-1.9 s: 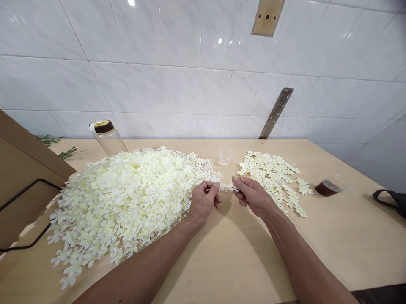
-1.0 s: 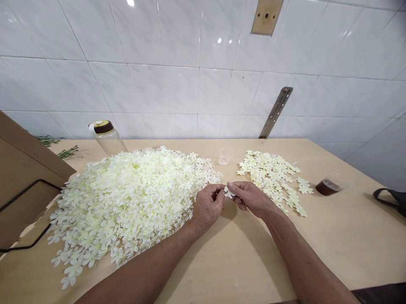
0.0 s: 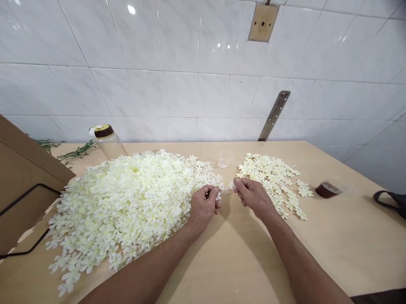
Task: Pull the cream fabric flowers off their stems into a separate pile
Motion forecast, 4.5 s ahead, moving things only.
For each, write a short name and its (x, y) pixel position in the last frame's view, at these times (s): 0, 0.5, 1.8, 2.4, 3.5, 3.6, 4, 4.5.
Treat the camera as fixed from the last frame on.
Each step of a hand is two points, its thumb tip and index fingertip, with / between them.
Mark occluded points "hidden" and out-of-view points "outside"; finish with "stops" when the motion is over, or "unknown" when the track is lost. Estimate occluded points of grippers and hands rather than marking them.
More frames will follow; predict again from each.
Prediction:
left hand: (220, 187)/(220, 195) (219, 187)/(219, 195) (223, 192)/(224, 192) (222, 190)/(223, 196) (227, 189)/(225, 198) (226, 188)/(225, 198) (228, 192)/(225, 197) (223, 187)/(221, 194)
right hand: (235, 179)/(238, 193) (233, 181)/(236, 190) (227, 191)/(229, 195) (224, 193)/(228, 199) (229, 191)/(237, 202) (227, 193)/(237, 203) (230, 191)/(237, 202) (236, 181)/(238, 190)

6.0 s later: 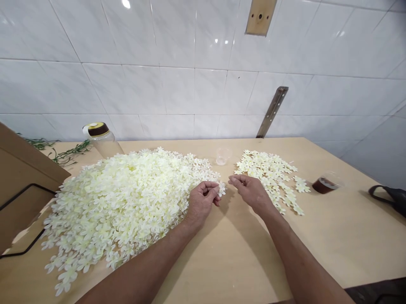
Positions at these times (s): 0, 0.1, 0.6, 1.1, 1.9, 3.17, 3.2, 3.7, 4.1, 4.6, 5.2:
small cream fabric flower sprig: (221, 188) (221, 188) (221, 189) (220, 188) (222, 189) (224, 191) (224, 191) (223, 193) (223, 194) (223, 191) (228, 195)
cream fabric flower: hidden hidden (224, 190) (241, 167) (239, 170) hidden hidden hidden hidden hidden hidden
left hand: (221, 188)/(219, 188) (221, 188)/(218, 188) (218, 187)/(216, 188) (219, 189)/(218, 190) (221, 190)/(220, 193) (224, 188)/(222, 196) (224, 188)/(222, 196) (224, 188)/(222, 198) (220, 187)/(219, 199) (225, 188)/(223, 197) (228, 189)/(224, 202)
right hand: (229, 179)/(229, 181) (228, 180)/(226, 187) (223, 186)/(229, 196) (243, 171)/(240, 171) (241, 173)/(238, 173) (224, 195)/(221, 191) (224, 195)/(221, 193) (227, 196)/(225, 203) (225, 197)/(223, 201) (229, 195)/(222, 187) (230, 199)/(222, 193)

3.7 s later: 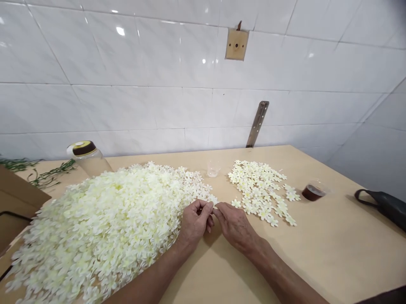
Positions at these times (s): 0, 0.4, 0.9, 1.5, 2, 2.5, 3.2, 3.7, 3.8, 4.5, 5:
left hand: (214, 203)/(213, 213) (210, 202)/(211, 215) (214, 203)/(214, 212) (218, 204)/(215, 218) (216, 203)/(215, 215) (216, 203)/(216, 210) (217, 203)/(216, 212) (218, 205)/(215, 217) (217, 205)/(214, 218) (216, 208)/(216, 198) (221, 207)/(222, 202)
right hand: (218, 211)/(216, 219) (215, 212)/(215, 217) (220, 210)/(212, 202) (220, 214)/(213, 208) (221, 211)/(225, 222) (219, 212)/(213, 206) (219, 211)/(215, 205) (221, 214)/(216, 205) (220, 215)/(214, 208) (224, 210)/(221, 218) (223, 210)/(221, 220)

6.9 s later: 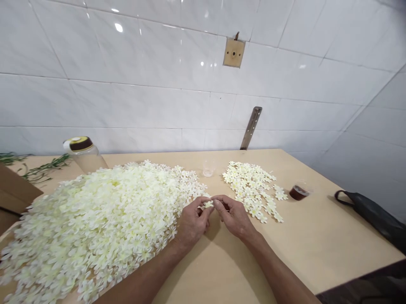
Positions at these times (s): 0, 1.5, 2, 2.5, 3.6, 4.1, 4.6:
small cream fabric flower sprig: (209, 203) (218, 213) hidden hidden (207, 195) (203, 194) (206, 193)
left hand: (213, 207)/(211, 203) (219, 215)/(216, 221) unknown
right hand: (216, 203)/(211, 203) (213, 170)/(212, 167) (200, 175)/(202, 171) (204, 163)/(204, 163) (211, 186)/(208, 190) (204, 196)/(201, 193) (203, 194)/(201, 193)

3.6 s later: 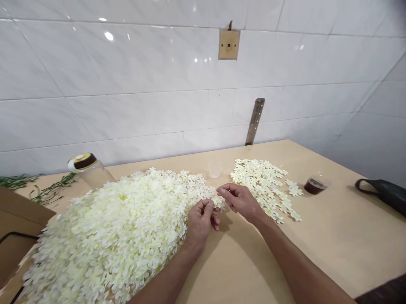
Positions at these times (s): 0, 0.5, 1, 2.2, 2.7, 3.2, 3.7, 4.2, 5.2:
small cream fabric flower sprig: (217, 201) (212, 200) (216, 199) (214, 206) (215, 203) (214, 205) (214, 202) (214, 203) (210, 206)
right hand: (220, 191)/(218, 194) (213, 202)/(211, 199) (213, 200)/(210, 199) (214, 199)/(216, 205) (215, 196)/(219, 208) (213, 199)/(215, 203) (215, 196)/(216, 203) (221, 189)/(222, 197) (212, 202)/(210, 205)

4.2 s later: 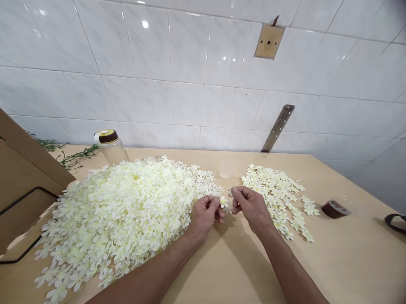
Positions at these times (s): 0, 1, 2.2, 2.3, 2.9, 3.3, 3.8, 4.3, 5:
right hand: (233, 189)/(233, 198) (221, 200)/(218, 202) (224, 195)/(223, 207) (223, 197)/(222, 206) (232, 190)/(234, 201) (230, 190)/(228, 186) (222, 199)/(223, 202) (224, 196)/(224, 206) (229, 191)/(230, 203)

